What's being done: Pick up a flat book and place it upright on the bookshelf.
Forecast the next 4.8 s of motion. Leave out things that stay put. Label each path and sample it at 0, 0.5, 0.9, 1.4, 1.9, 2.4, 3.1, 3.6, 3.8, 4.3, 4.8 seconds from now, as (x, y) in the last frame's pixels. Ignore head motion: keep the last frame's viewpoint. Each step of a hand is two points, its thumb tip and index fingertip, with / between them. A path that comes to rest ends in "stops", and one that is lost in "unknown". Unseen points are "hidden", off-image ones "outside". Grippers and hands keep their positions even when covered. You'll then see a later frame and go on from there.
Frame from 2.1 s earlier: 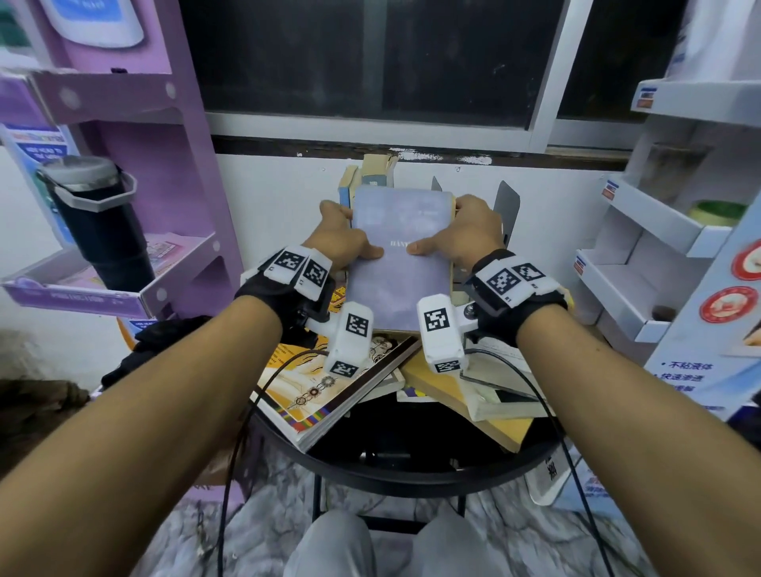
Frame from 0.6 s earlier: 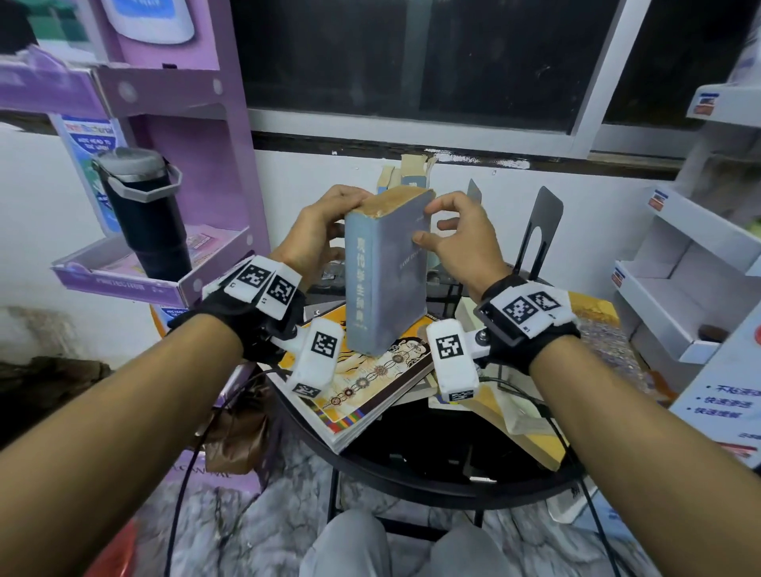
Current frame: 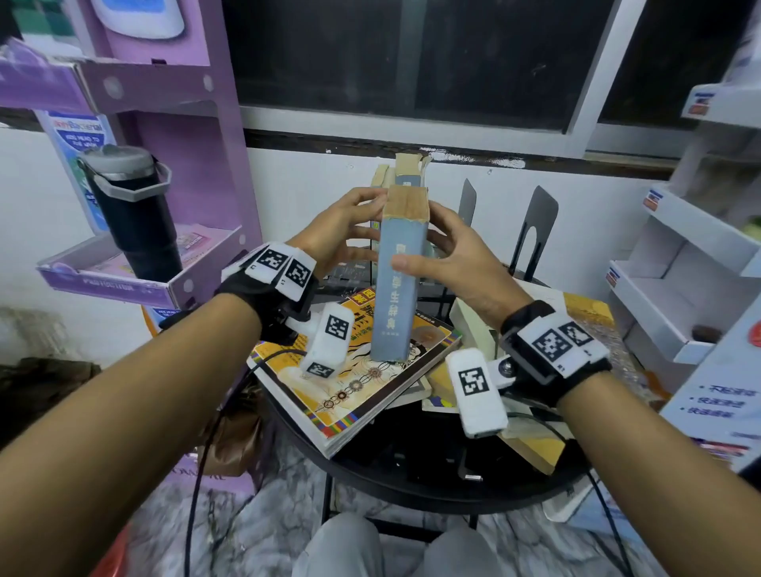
thick blue and lavender dictionary: (398, 276) (410, 275) (409, 270) (407, 271) (413, 271) (450, 250) (464, 227) (442, 224) (437, 231) (431, 243) (429, 248)
left hand: (387, 197)/(394, 196) (403, 199)/(391, 204) (417, 196)/(415, 194) (392, 181)/(406, 193) (409, 183)/(418, 184) (425, 141)/(438, 152) (431, 167)/(424, 161) (422, 171)/(412, 173) stops
right hand: (389, 256)/(413, 200) (388, 268)/(408, 215) (410, 264)/(428, 201) (403, 248)/(419, 197) (414, 243)/(424, 207) (451, 215)/(463, 185) (476, 193)/(490, 176) (443, 192)/(455, 175) (433, 199)/(447, 187) (414, 217)/(440, 199) (411, 249)/(439, 197)

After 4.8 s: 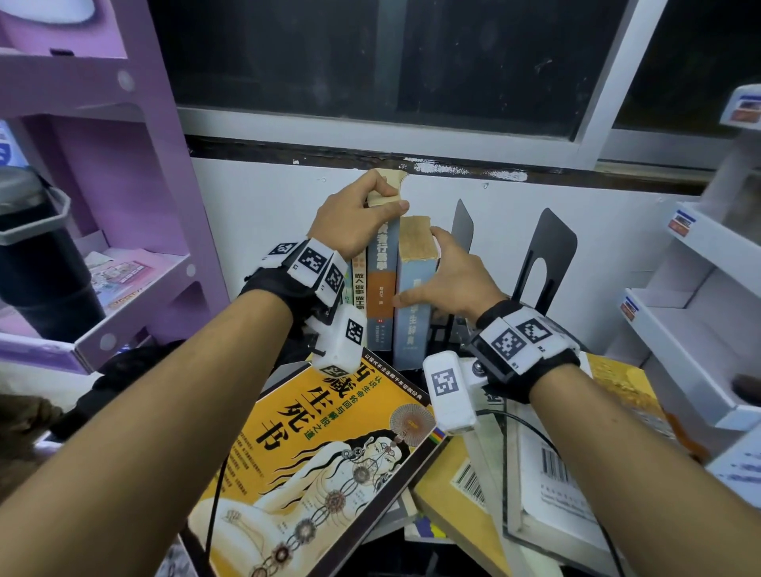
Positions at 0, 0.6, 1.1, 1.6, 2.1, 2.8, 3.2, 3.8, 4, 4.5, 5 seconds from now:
thick blue and lavender dictionary: (414, 297) (411, 285) (410, 278) (412, 281) (439, 298) stops
white and gold mosaic-cover book: (568, 452) (568, 452) (568, 452) (568, 452) (568, 452) (568, 452) (580, 443) (584, 442) (593, 434) (618, 367) (632, 373)
left hand: (406, 195)/(393, 198) (405, 195)/(392, 198) (405, 195)/(392, 198) (406, 198)/(393, 193) (419, 201)/(413, 191) (559, 349)/(522, 349) (575, 387)/(528, 377) (551, 440)/(541, 414) (549, 438)/(559, 399) (570, 359)/(549, 283) (614, 332)/(545, 279)
right hand: (389, 301)/(426, 228) (392, 287)/(424, 223) (390, 283)/(422, 221) (394, 283)/(427, 222) (443, 286)/(460, 249) (635, 379)/(649, 360) (613, 403)/(633, 421) (615, 435)/(638, 434) (615, 432)/(641, 414) (636, 368)/(708, 290) (669, 345)/(750, 275)

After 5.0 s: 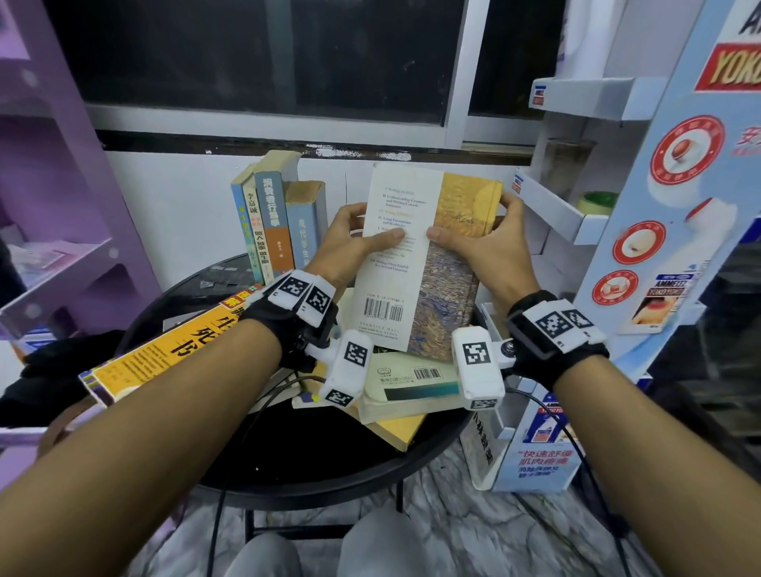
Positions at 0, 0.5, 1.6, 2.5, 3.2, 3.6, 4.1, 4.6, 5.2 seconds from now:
white and gold mosaic-cover book: (423, 262) (423, 265) (389, 270) (366, 209) (350, 187) (342, 189) (340, 207) (335, 218) (331, 228)
left hand: (405, 233)/(376, 211) (397, 232)/(394, 215) (352, 224)/(353, 206) (305, 182)/(272, 158) (314, 186)/(278, 165) (310, 188)/(279, 160) (311, 190)/(282, 159) (312, 190)/(282, 160) (292, 186)/(277, 158)
right hand: (425, 231)/(486, 192) (440, 211)/(474, 195) (381, 213)/(395, 174) (360, 127)/(381, 121) (344, 125)/(363, 113) (340, 129)/(357, 117) (334, 157)/(350, 148) (324, 173)/(346, 169) (306, 194)/(339, 184)

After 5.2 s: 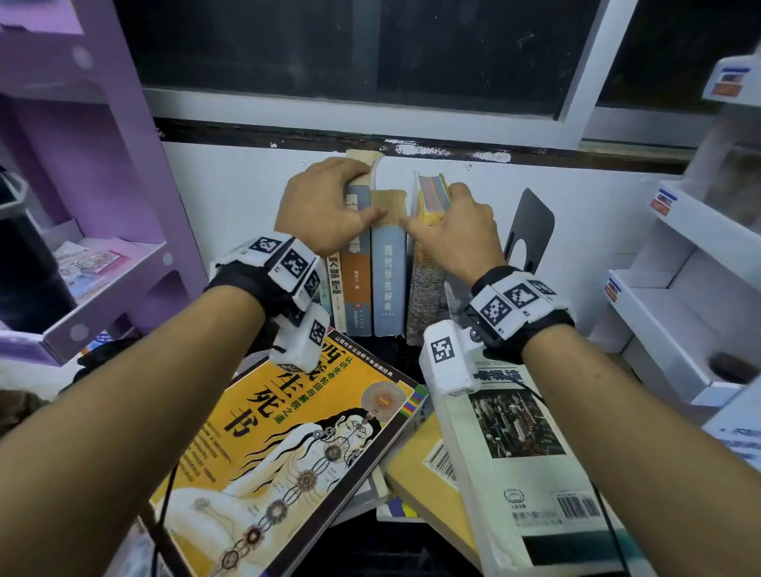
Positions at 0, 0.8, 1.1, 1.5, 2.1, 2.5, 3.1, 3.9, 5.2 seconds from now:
white and gold mosaic-cover book: (427, 259) (424, 259) (421, 256) (422, 255) (422, 256) (423, 267) (388, 264) stops
orange illustrated Chinese book: (289, 450) (289, 450) (289, 450) (289, 450) (289, 450) (289, 450) (289, 450) (288, 439) (265, 357)
left hand: (386, 205)/(366, 165) (380, 215)/(362, 167) (380, 215)/(363, 167) (382, 216)/(365, 168) (382, 215)/(364, 166) (361, 229)/(352, 171) (327, 310)/(307, 261) (287, 405)/(275, 353) (248, 312)/(254, 293)
right hand: (401, 216)/(441, 201) (408, 267)/(437, 195) (403, 267)/(441, 194) (400, 267)/(441, 194) (409, 261)/(445, 194) (410, 266)/(432, 210) (365, 317)/(395, 280) (326, 403)/(365, 398) (309, 312)/(337, 275)

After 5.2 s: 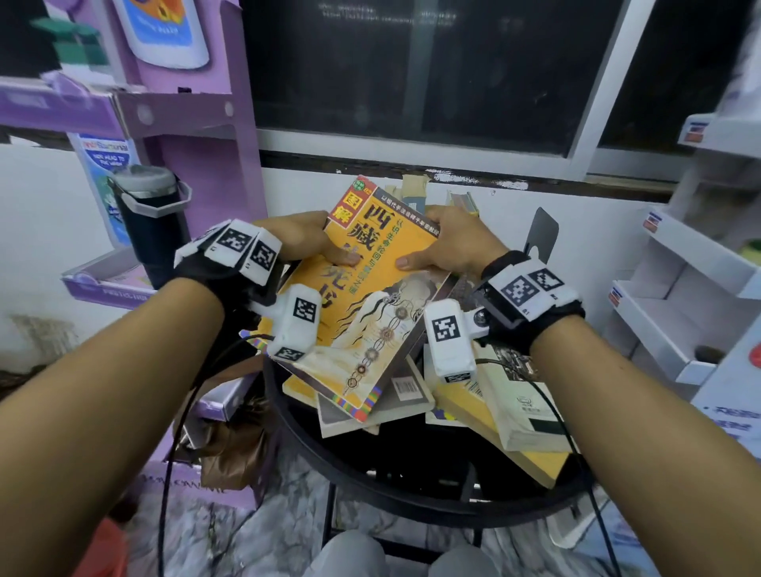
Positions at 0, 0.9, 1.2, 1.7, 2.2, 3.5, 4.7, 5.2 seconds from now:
orange illustrated Chinese book: (363, 295) (346, 275) (321, 279) (334, 286) (364, 302) (426, 301) (473, 266) (559, 256)
left hand: (358, 263)/(362, 252) (330, 257)/(309, 226) (304, 265)/(277, 241) (319, 239)/(323, 223) (329, 218)/(353, 205) (405, 199)/(412, 202) (467, 153)/(451, 155) (485, 162)/(491, 171)
right hand: (394, 266)/(408, 248) (382, 225)/(401, 183) (367, 231)/(392, 198) (347, 225)/(385, 193) (343, 267)/(372, 197) (423, 277)/(418, 207) (490, 211)/(499, 174) (572, 186)/(581, 152)

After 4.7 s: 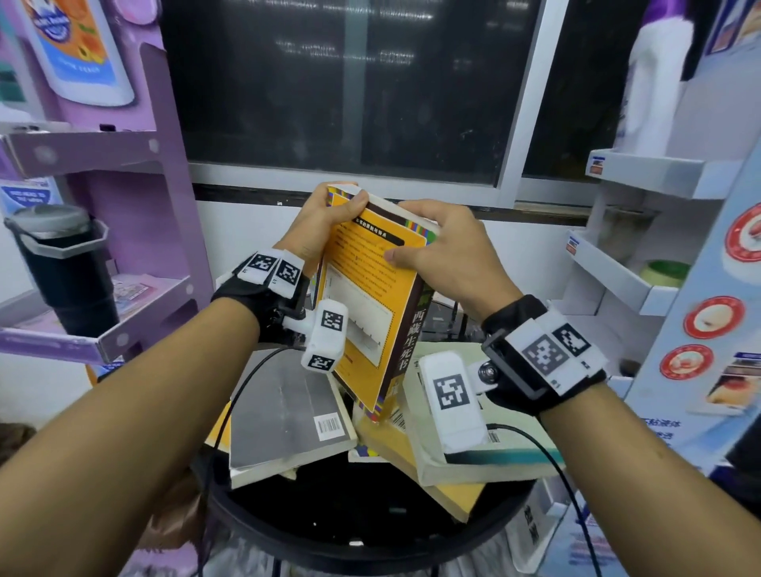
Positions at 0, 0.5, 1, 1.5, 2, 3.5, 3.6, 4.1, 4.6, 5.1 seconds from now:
orange illustrated Chinese book: (373, 300) (446, 289) (467, 269) (447, 261) (428, 262) (414, 273) stops
left hand: (368, 190)/(359, 191) (394, 197)/(403, 205) (411, 223)/(402, 219) (413, 240)/(406, 232) (409, 239)/(405, 228) (408, 234)/(404, 232) (408, 235)/(404, 233) (406, 234)/(408, 234) (407, 234)/(409, 234) (397, 240)/(403, 237)
right hand: (384, 246)/(390, 211) (459, 221)/(467, 189) (480, 202)/(491, 180) (456, 203)/(464, 187) (437, 216)/(445, 205) (405, 285)/(416, 230) (404, 286)/(415, 230) (398, 285)/(409, 230) (397, 284)/(411, 234) (405, 281)/(422, 245)

